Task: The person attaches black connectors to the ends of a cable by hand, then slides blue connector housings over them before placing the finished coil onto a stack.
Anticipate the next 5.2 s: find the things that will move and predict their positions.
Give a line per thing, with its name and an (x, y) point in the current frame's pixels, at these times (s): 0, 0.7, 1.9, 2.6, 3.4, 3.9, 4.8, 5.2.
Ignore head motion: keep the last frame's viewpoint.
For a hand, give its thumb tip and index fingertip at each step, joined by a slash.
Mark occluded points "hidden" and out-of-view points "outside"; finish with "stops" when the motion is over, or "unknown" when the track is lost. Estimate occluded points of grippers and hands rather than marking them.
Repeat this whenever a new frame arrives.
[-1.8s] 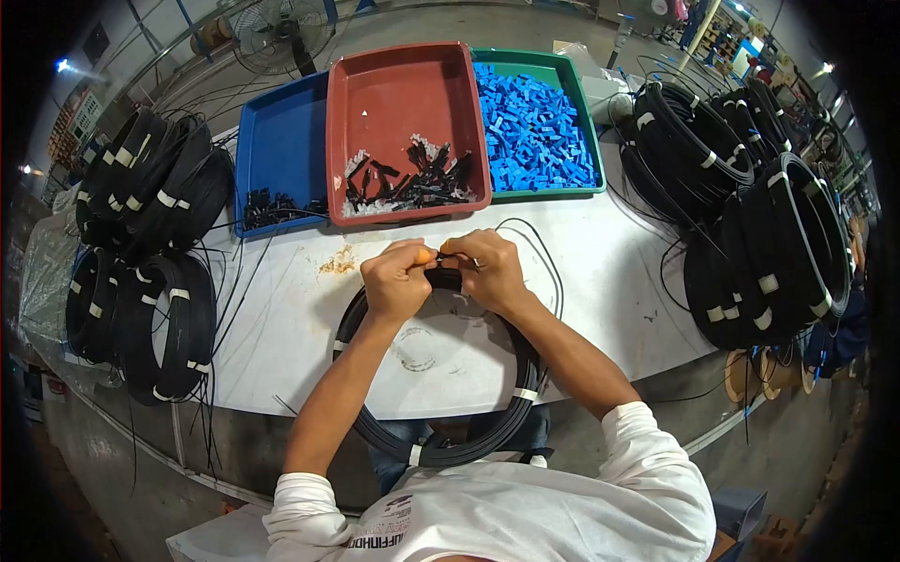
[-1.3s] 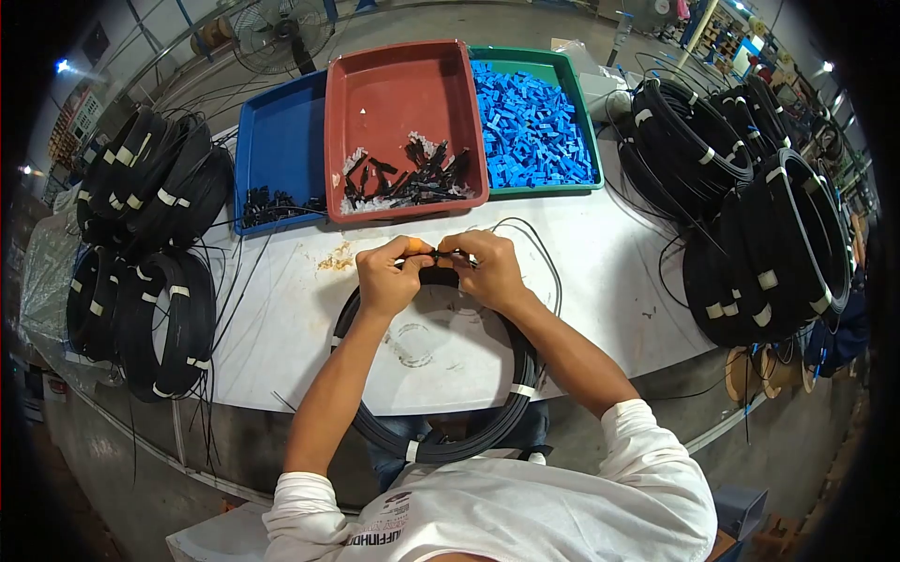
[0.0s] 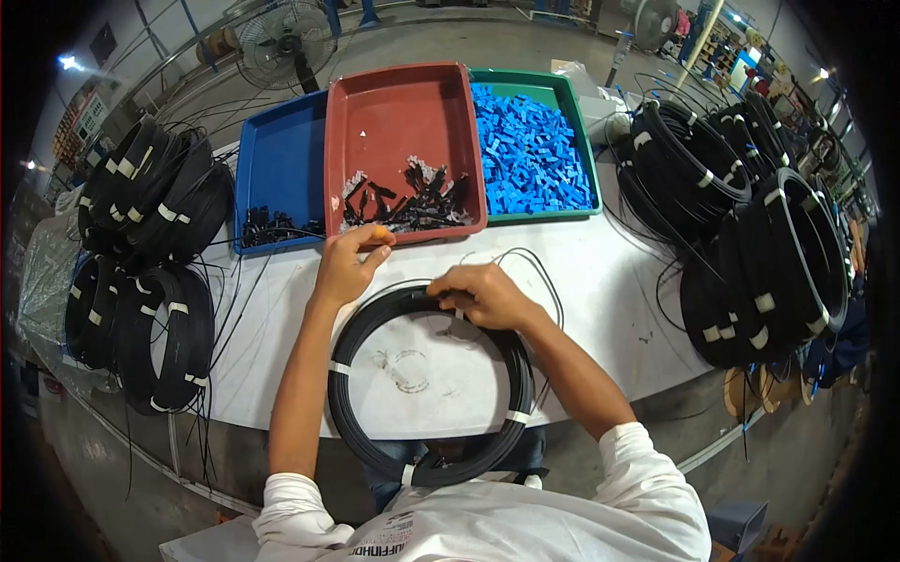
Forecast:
black cable coil with white tape: (430, 382) (426, 371) (428, 382) (422, 395) (420, 395) (425, 391) (447, 366) (445, 367)
small black connector: hidden hidden (386, 182) (382, 292) (406, 297) (404, 303) (405, 313) (408, 321)
left hand: (390, 249)/(390, 237) (415, 187)/(415, 175) (387, 181)/(394, 177) (378, 292)/(376, 286) (388, 299)/(391, 288) (393, 305)/(395, 297) (337, 273)/(340, 259) (506, 164)/(514, 158)
right hand: (450, 303)/(433, 290) (461, 309)/(429, 297) (450, 303)/(430, 293) (455, 303)/(420, 292) (432, 307)/(420, 296) (437, 313)/(423, 308) (429, 317)/(420, 305) (428, 324)/(420, 309)

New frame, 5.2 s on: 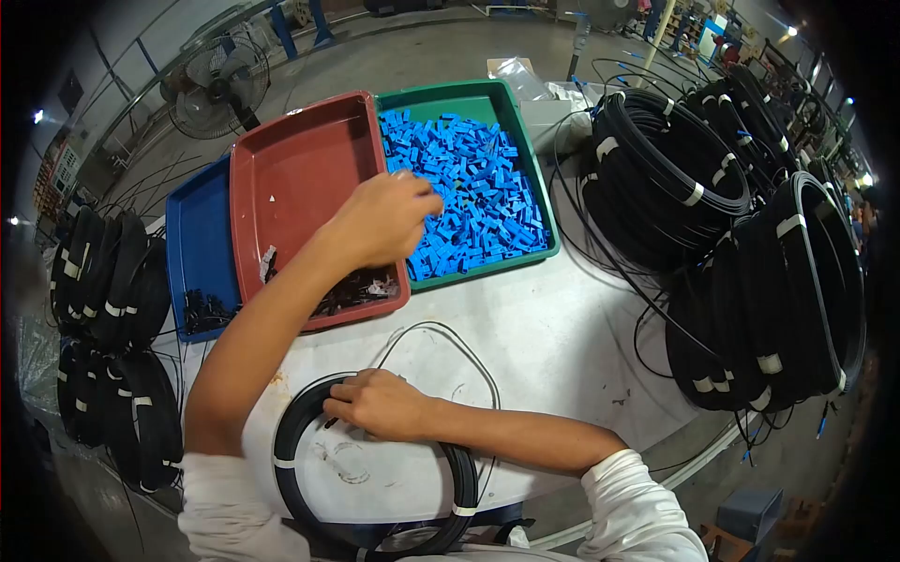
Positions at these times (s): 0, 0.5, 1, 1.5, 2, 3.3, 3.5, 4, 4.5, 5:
black cable coil with white tape: (375, 468) (380, 472) (382, 471) (385, 470) (384, 473) (362, 485) (358, 487) stops
small black connector: (330, 423) (331, 423) (333, 424) (334, 423) (334, 424) (327, 393) (325, 396) (324, 395) (321, 399) (317, 401)
left hand: (419, 222)/(432, 210) (488, 233)/(506, 223) (458, 211)/(482, 210) (423, 204)/(439, 202) (449, 221)/(463, 211) (279, 398)/(266, 384) (287, 410)/(271, 393) (289, 395)/(285, 380) (288, 396)/(281, 374) (290, 397)/(279, 370)
right hand: (353, 423)/(342, 410) (353, 421)/(341, 410) (353, 423)/(339, 408) (349, 422)/(341, 410) (348, 421)/(339, 410) (338, 401)/(339, 393) (343, 403)/(338, 394) (347, 407)/(329, 388) (355, 409)/(322, 396) (354, 416)/(325, 407)

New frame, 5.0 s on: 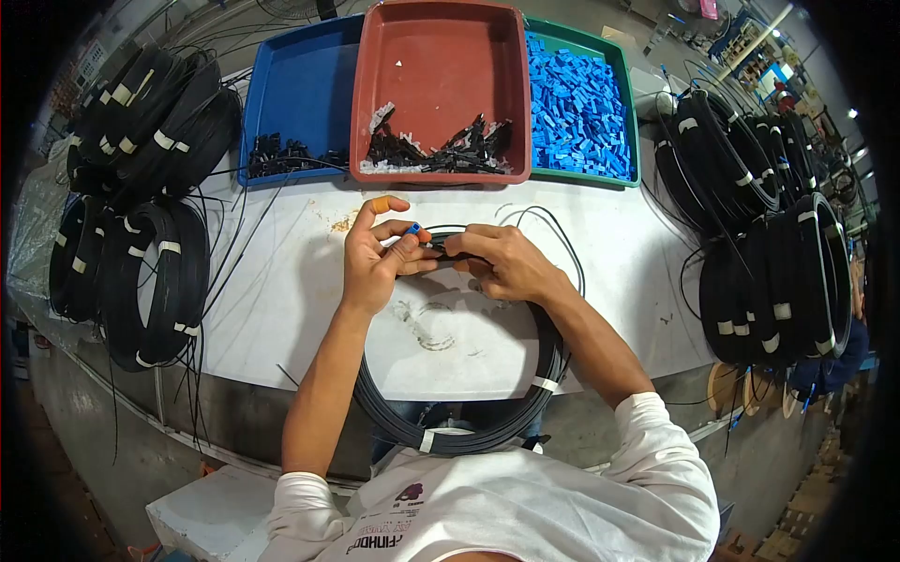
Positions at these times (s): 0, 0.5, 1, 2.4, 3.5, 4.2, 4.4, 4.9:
small black connector: (439, 243) (437, 243) (458, 234) (464, 243) hidden hidden hidden hidden
blue connector housing: (412, 230) (410, 228) (424, 240) (447, 247) (471, 267) (460, 251) stops
left hand: (417, 230)/(401, 205) (415, 230)/(403, 206) (426, 245)/(424, 231) (449, 258)/(428, 211) (475, 270)/(456, 230) (439, 254)/(446, 258) (434, 258)/(447, 266) (443, 247)/(448, 258)
right hand: (472, 266)/(451, 248) (472, 267)/(451, 250) (495, 233)/(485, 227) (474, 243)/(494, 205) (501, 261)/(492, 229) (484, 262)/(478, 253) (474, 266)/(472, 255) (476, 267)/(475, 252)

